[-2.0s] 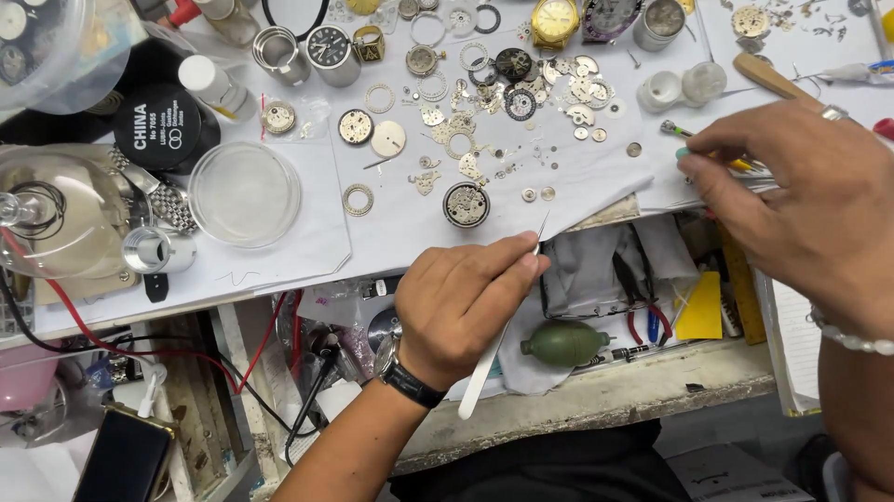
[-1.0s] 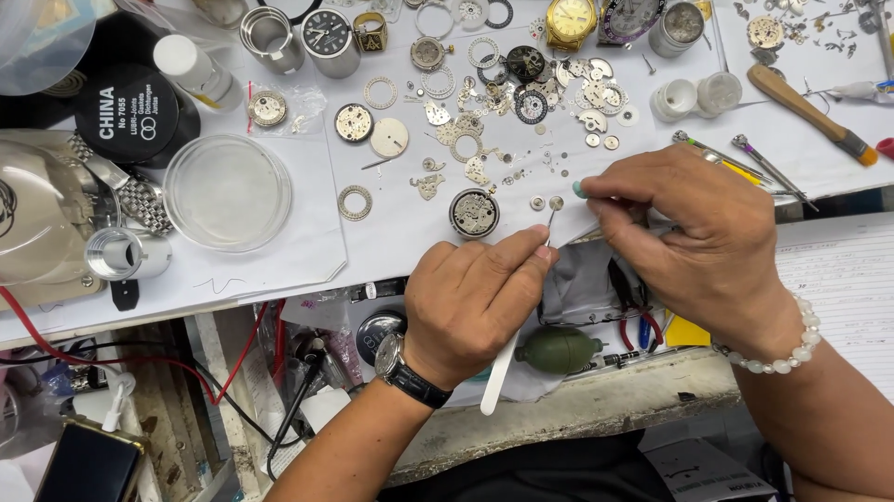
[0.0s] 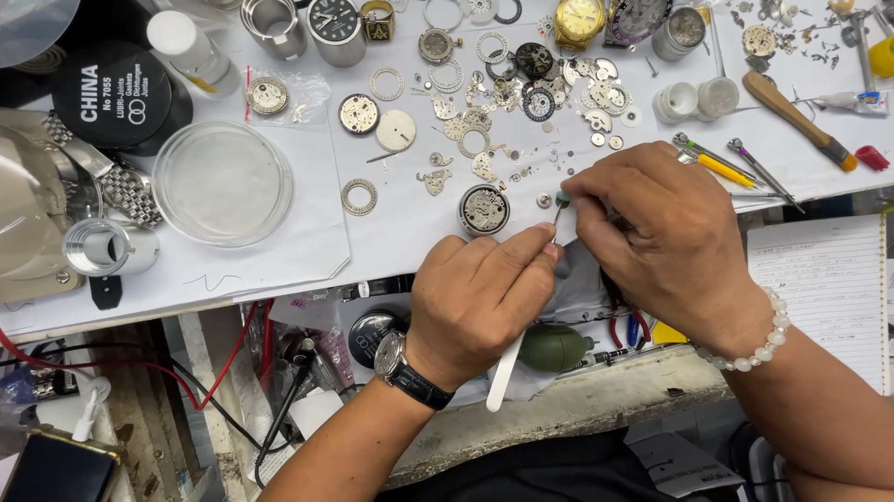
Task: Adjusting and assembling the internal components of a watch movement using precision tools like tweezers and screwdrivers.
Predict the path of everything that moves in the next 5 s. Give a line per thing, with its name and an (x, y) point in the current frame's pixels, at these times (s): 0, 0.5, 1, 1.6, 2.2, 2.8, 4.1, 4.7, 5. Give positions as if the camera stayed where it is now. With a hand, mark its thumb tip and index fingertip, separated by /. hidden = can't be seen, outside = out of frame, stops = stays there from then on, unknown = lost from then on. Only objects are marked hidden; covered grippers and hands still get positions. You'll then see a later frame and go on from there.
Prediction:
steel tweezers: (521, 328) (521, 328) (522, 328) (519, 328) (523, 328) (540, 398) (630, 307) (671, 246) (672, 247)
teal cleaning putty: (563, 198) (563, 202) (578, 208) (579, 190) (580, 193) (618, 172) (650, 165) stops
small round metal disc: (562, 201) (562, 201) (562, 201) (562, 201) (562, 201) (562, 201) (572, 201) (550, 197) (545, 194)
left hand: (554, 245)/(537, 267) (554, 245)/(539, 266) (554, 245)/(541, 263) (555, 249)/(543, 260) (555, 249)/(549, 255) (588, 334)/(571, 335) (540, 314)/(530, 289) (533, 311)/(521, 287) (532, 312)/(522, 287)
right hand: (581, 185)/(574, 189) (585, 192)/(577, 198) (585, 210)/(581, 211) (600, 186)/(588, 189) (589, 196)/(589, 192) (630, 163)/(626, 153) (612, 277)/(606, 273) (639, 230)/(652, 226) (638, 229)/(648, 226)

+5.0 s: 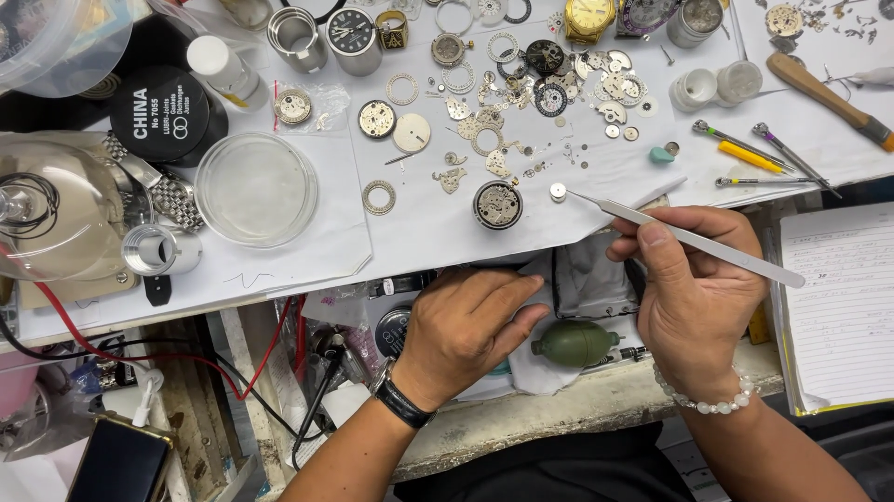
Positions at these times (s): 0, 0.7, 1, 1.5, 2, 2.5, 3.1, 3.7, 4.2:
steel tweezers: (687, 238) (644, 274) (646, 272) (645, 278) (657, 287) (631, 281) (629, 282) (648, 298) (650, 293)
left hand: (545, 306)/(534, 282) (543, 303)/(531, 281) (542, 301)/(530, 279) (544, 298)/(532, 279) (543, 299)/(530, 279) (545, 304)/(534, 284) (543, 304)/(534, 285) (445, 336)/(434, 341) (549, 339)/(535, 322)
right hand: (651, 222)/(663, 217) (628, 266)/(620, 251) (632, 256)/(622, 251) (631, 274)/(619, 258) (634, 272)/(635, 265) (616, 266)/(611, 262) (616, 261)/(607, 265) (625, 262)/(626, 269) (622, 264)/(627, 275)

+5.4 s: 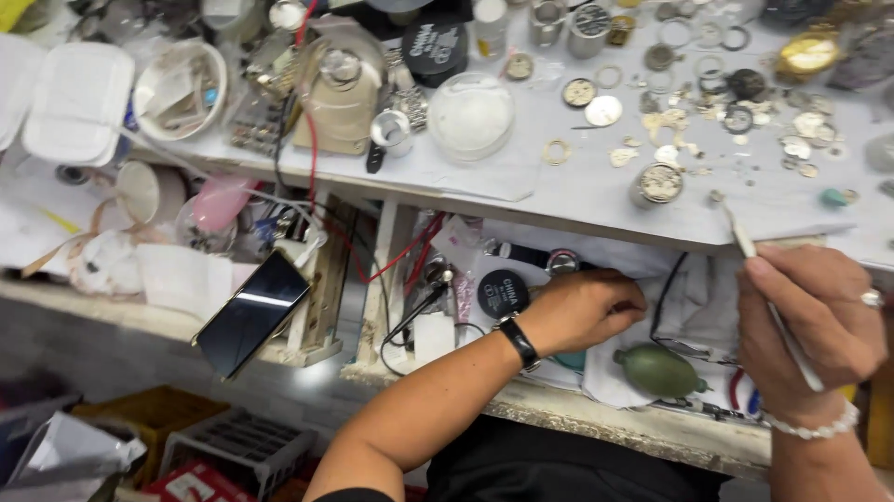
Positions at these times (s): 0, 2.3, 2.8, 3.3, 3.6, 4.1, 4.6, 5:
steel tweezers: (771, 297) hidden hidden hidden (719, 344) (727, 396) (888, 363) (834, 325)
small clear plastic bag: hidden hidden hidden (509, 270) (604, 318) (664, 369) (743, 436) (613, 289)
left hand: (642, 313)/(643, 308) (465, 295)/(463, 288) (461, 289)/(459, 287) (492, 278)/(470, 224) (580, 310)/(567, 264) (667, 361)/(677, 369) (726, 396)/(773, 417) (576, 269)/(610, 267)

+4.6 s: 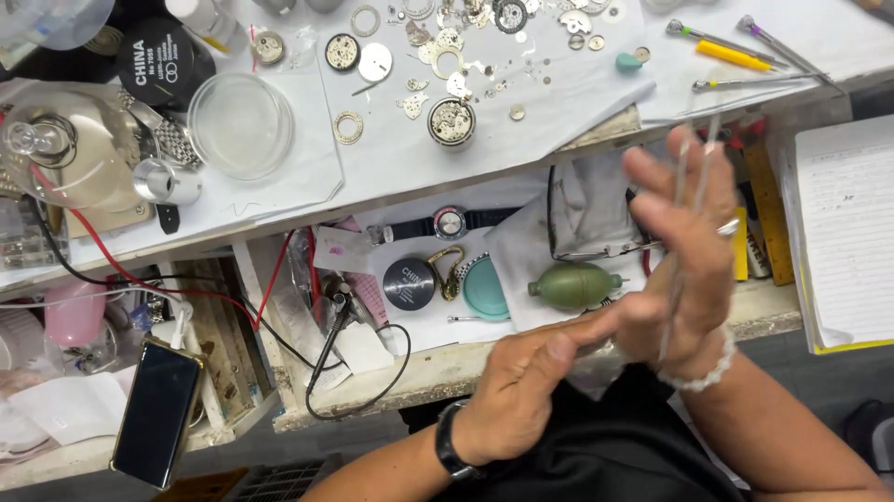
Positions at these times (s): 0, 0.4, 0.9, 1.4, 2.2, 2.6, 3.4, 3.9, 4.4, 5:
steel tweezers: (682, 244) (640, 217) (576, 198) (563, 296) (585, 328) (569, 361) (528, 308) (530, 309) (526, 310) (528, 332)
small round metal disc: (517, 113) (517, 113) (520, 118) (499, 227) hidden hidden hidden hidden hidden hidden
small clear plastic bag: (595, 365) (464, 253) (479, 246) (484, 255) (506, 278) (472, 282) (466, 310) (473, 308) (469, 309) (484, 331)
left hand: (561, 337)/(624, 328) (412, 253)/(459, 228) (452, 238)/(481, 217) (425, 245)/(473, 248) (492, 269)/(490, 264) (452, 282)/(469, 268) (468, 309)/(465, 294) (456, 310)/(471, 294) (460, 311)/(462, 301) (463, 329)/(479, 320)
right hand: (647, 288)/(649, 200) (620, 201)/(622, 172) (568, 175)/(554, 174) (555, 279)/(542, 283) (584, 333)/(575, 330) (639, 483)/(561, 341) (510, 306)/(510, 294) (511, 310)/(516, 294) (504, 314)/(508, 295) (508, 342)/(504, 311)

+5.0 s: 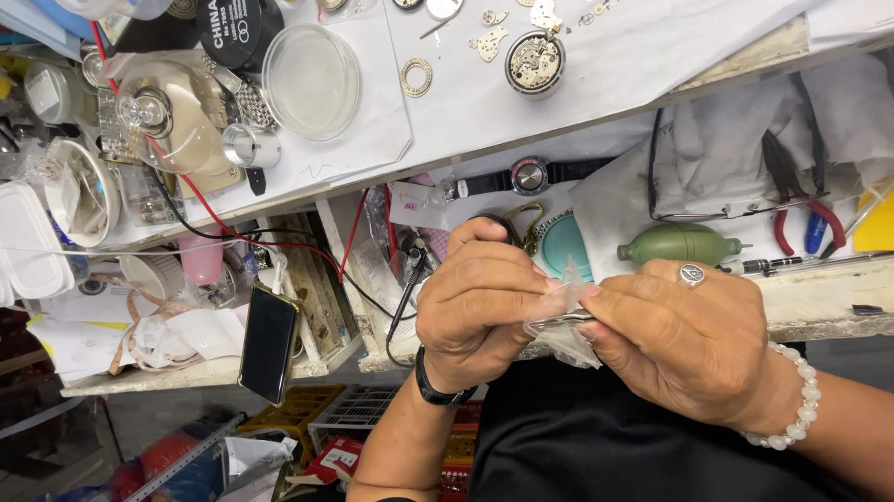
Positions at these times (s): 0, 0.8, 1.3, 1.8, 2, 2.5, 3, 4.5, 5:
steel tweezers: (617, 319) (615, 292) (650, 285) (625, 294) (622, 298) (625, 295) (632, 290) (630, 296) (637, 289)
small clear plastic bag: (564, 318) (534, 295) (564, 249) (558, 292) (564, 297) (569, 286) (573, 277) (560, 294) (581, 281)
left hand: (539, 315)/(558, 304) (543, 288)/(531, 282) (550, 271)/(560, 265) (558, 284)/(558, 277) (564, 291)/(563, 284) (556, 294)/(561, 280) (561, 286)/(569, 272) (575, 283)/(571, 280) (574, 288)/(574, 271)
right hand: (592, 328)/(589, 293) (589, 291)/(591, 268) (637, 289)/(632, 275) (603, 289)/(606, 269) (602, 293)/(599, 271) (600, 291)/(601, 274) (603, 291)/(609, 269) (604, 297)/(605, 270) (612, 289)/(617, 267)

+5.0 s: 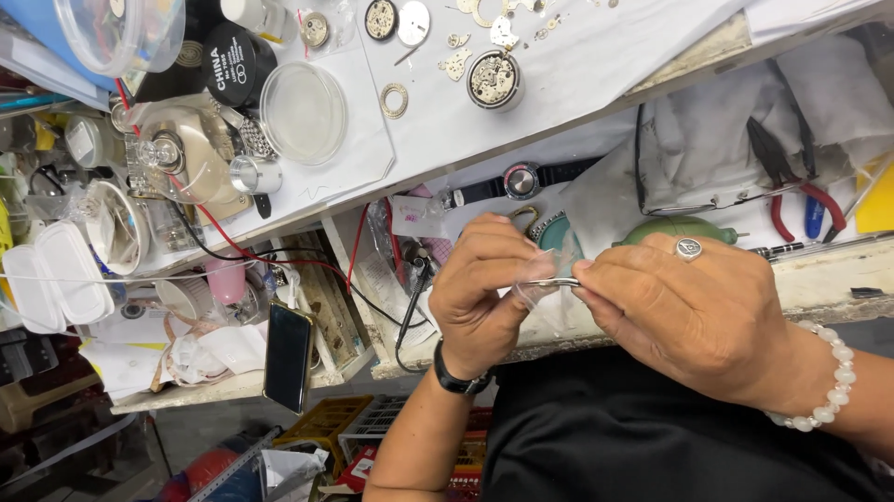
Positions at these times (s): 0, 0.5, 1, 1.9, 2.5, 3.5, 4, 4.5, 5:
steel tweezers: (608, 284) (612, 288) (610, 283) (738, 55) (598, 298) (538, 156) (541, 160) (529, 162) (532, 164)
teal cleaning putty: hidden hidden hidden outside outside outside outside (600, 34) (601, 42)
small clear plastic bag: (548, 280) (547, 287) (548, 283) (470, 252) (456, 242) hidden hidden hidden hidden
left hand: (544, 287)/(546, 271) (560, 288)/(554, 278) (553, 287)/(552, 275) (481, 254)/(462, 237) (571, 270)/(570, 253) (566, 110)/(568, 105) (564, 114)/(567, 119) (555, 117)/(558, 123) (557, 120)/(561, 126)
right hand: (585, 286)/(587, 265) (592, 285)/(593, 270) (591, 280)/(591, 265) (696, 70)/(694, 19) (703, 230)/(699, 182) outside (692, 9)/outside (626, 21)/(616, 14) (636, 19)/(618, 21)

